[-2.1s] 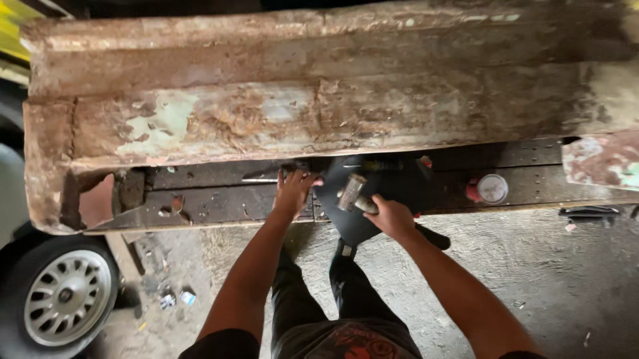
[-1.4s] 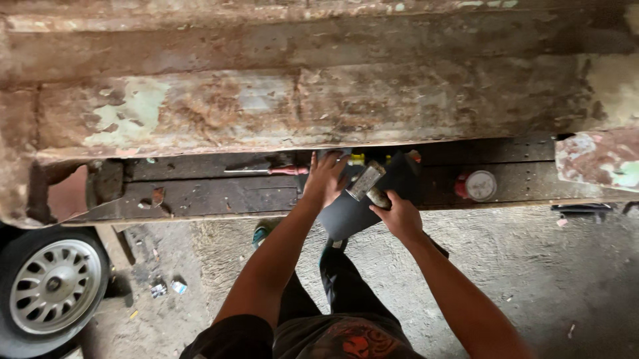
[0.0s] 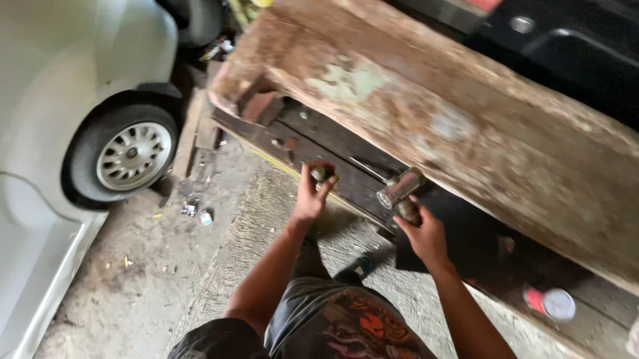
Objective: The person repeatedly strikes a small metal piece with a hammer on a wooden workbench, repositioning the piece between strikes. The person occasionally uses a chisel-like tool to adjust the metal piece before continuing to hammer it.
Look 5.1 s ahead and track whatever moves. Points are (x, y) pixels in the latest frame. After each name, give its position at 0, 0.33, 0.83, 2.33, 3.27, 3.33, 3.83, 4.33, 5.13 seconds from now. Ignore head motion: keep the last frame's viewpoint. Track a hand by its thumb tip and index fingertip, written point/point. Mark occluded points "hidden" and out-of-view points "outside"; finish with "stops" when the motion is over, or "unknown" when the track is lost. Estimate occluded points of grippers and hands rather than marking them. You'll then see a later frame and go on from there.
metal-headed hammer with wooden handle: (407, 206) (348, 143) (295, 86) (263, 69) (269, 89) (275, 99) (328, 161) (329, 143) (277, 109)
chisel-like tool with yellow and black handle: (321, 174) (233, 91) (243, 65) (234, 76) (233, 106) (231, 108) (266, 136) (277, 138) (268, 117)
left hand: (333, 181)/(324, 168) (265, 115)/(257, 99) (283, 98)/(284, 85) (286, 107)/(276, 94) (282, 138)/(272, 125) (282, 140)/(271, 126) (302, 168)/(295, 152) (303, 170)/(299, 153) (305, 152)/(302, 130)
right hand: (396, 219)/(409, 205) (366, 173)/(375, 165) (341, 138)/(351, 129) (320, 136)/(329, 128) (319, 149)/(329, 141) (321, 154)/(332, 147) (347, 195)/(359, 186) (347, 175)/(360, 163) (307, 154)/(309, 133)

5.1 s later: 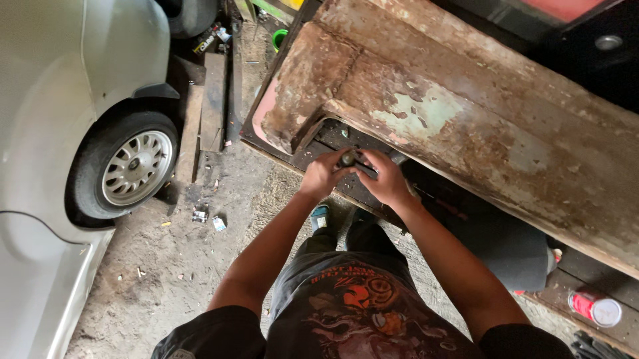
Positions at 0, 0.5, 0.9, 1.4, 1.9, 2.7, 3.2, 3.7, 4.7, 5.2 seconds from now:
chisel-like tool with yellow and black handle: (347, 159) (359, 127) (342, 109) (339, 110) (337, 118) (339, 118) (341, 122) (342, 119) (342, 116) (346, 109)
left hand: (356, 172)/(349, 147) (305, 125)/(301, 115) (302, 111)/(284, 82) (301, 113)/(283, 82) (300, 114)/(284, 84) (299, 115)/(284, 81) (301, 116)/(287, 84) (298, 117)/(285, 86) stops
right hand: (357, 174)/(360, 151) (355, 132)/(365, 115) (335, 111)/(345, 99) (332, 101)/(338, 99) (350, 105)/(344, 121) (350, 114)/(344, 129) (349, 114)/(344, 117) (329, 108)/(336, 112) (355, 102)/(356, 105) (345, 103)/(350, 105)

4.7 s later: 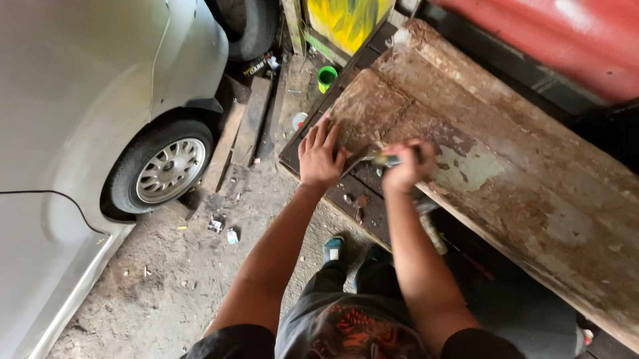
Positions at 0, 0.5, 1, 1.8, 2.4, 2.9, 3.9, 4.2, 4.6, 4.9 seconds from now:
metal-headed hammer with wooden handle: (427, 221) (427, 221) (427, 221) (427, 221) (431, 233) (433, 238) (444, 247) (501, 229) (503, 214) (453, 191)
chisel-like tool with yellow and black handle: (389, 158) (396, 153) (388, 165) (386, 161) (385, 157) (369, 190) (372, 146) stops
left hand: (342, 152)/(335, 123) (341, 150)/(335, 121) (339, 150)/(334, 121) (340, 152)/(344, 135) (384, 171)/(387, 142) (363, 198)/(375, 174) (367, 160)/(378, 134) (380, 170)/(375, 144) (379, 161)/(380, 137) (381, 162)/(376, 135)
right hand: (405, 147)/(405, 150) (397, 146)/(401, 149) (385, 149)/(392, 147) (387, 141)/(389, 145) (387, 160)/(397, 152) (429, 236)/(440, 230) (428, 267)/(431, 246) (448, 238)/(445, 223) (441, 221)/(446, 192) (423, 208)/(430, 186)

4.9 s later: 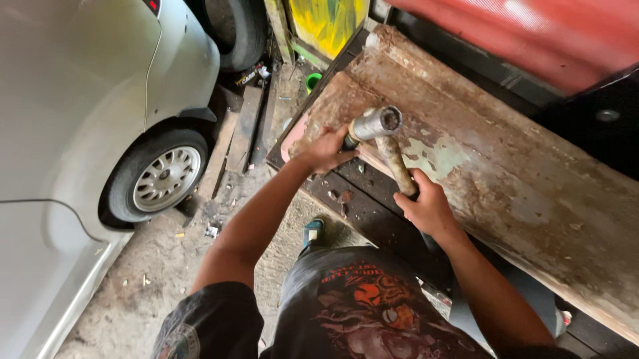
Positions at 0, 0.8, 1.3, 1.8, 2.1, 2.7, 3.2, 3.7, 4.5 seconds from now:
metal-headed hammer with wooden handle: (396, 165) (412, 171) (432, 156) (410, 159) (413, 157) (397, 166) (422, 156) (428, 163) (414, 168)
left hand: (358, 155)/(354, 131) (364, 154)/(366, 135) (364, 155)/(363, 131) (366, 152)/(365, 135) (364, 153)/(365, 134) (363, 159)/(365, 131) (360, 163)/(368, 148) (357, 162)/(362, 149) (362, 148)/(353, 127)
right hand: (395, 193)/(401, 173) (408, 199)/(412, 192) (418, 187)/(423, 177) (407, 189)/(410, 179) (413, 188)/(414, 178) (402, 197)/(405, 187) (412, 189)/(416, 182) (415, 197)/(418, 189) (406, 202)/(408, 192)

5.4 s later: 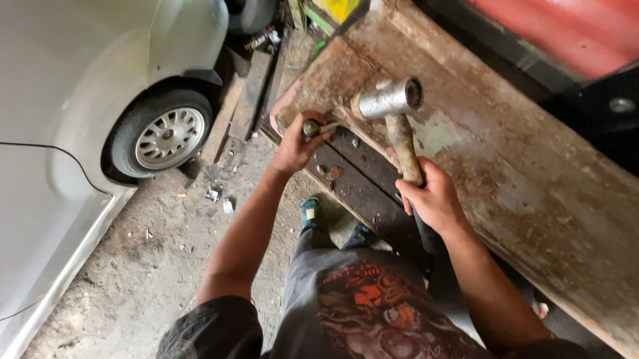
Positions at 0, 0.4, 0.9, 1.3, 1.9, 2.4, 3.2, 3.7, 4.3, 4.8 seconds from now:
metal-headed hammer with wooden handle: (404, 148) (401, 148) (380, 182) (389, 206) (398, 205) (406, 201) (414, 195) (416, 193) (408, 195) (408, 191)
chisel-like tool with yellow and black handle: (310, 129) (324, 147) (332, 151) (334, 168) (335, 172) (300, 134) (295, 129) (294, 135) (287, 144) (305, 115)
left hand: (329, 137)/(320, 121) (335, 149)/(332, 138) (333, 158)/(335, 139) (332, 170)/(338, 166) (333, 168)/(343, 161) (323, 132)/(309, 122) (319, 131)/(304, 119) (317, 140)/(301, 125) (309, 148)/(294, 132) (329, 126)/(315, 108)
right hand: (398, 183)/(401, 174) (396, 184)/(399, 174) (391, 206)/(398, 187) (394, 217)/(399, 199) (399, 215)/(405, 200) (404, 213)/(409, 200) (411, 208)/(418, 197) (412, 206)/(420, 198) (403, 209)/(411, 194) (402, 207)/(409, 195)

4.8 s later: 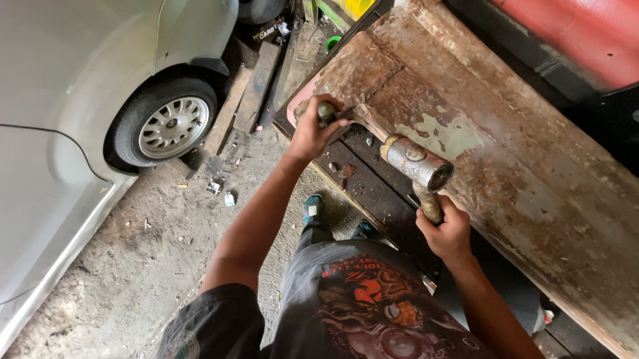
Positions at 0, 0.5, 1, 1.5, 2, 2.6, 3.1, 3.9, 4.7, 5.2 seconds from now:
metal-headed hammer with wooden handle: (426, 194) (430, 193) (424, 164) (421, 145) (419, 143) (418, 149) (441, 157) (450, 164) (447, 162) (438, 161)
chisel-like tool with yellow and black handle: (326, 112) (358, 114) (365, 118) (370, 110) (370, 112) (370, 113) (358, 122) (371, 130) (363, 113) (370, 119)
left hand: (349, 124)/(336, 106) (367, 127)/(365, 107) (372, 130)/(377, 107) (373, 125)/(380, 101) (375, 127)/(379, 103) (372, 128)/(376, 103) (366, 128)/(362, 109) (374, 138)/(373, 118) (372, 127)/(367, 105) (374, 130)/(367, 112)
right hand: (420, 210)/(428, 199) (420, 211)/(429, 202) (412, 189)/(417, 184) (414, 178)/(421, 168) (416, 174)/(422, 169) (414, 179)/(418, 171) (428, 189)/(431, 181) (433, 195)/(438, 190) (430, 197)/(434, 190) (426, 198)/(430, 191)

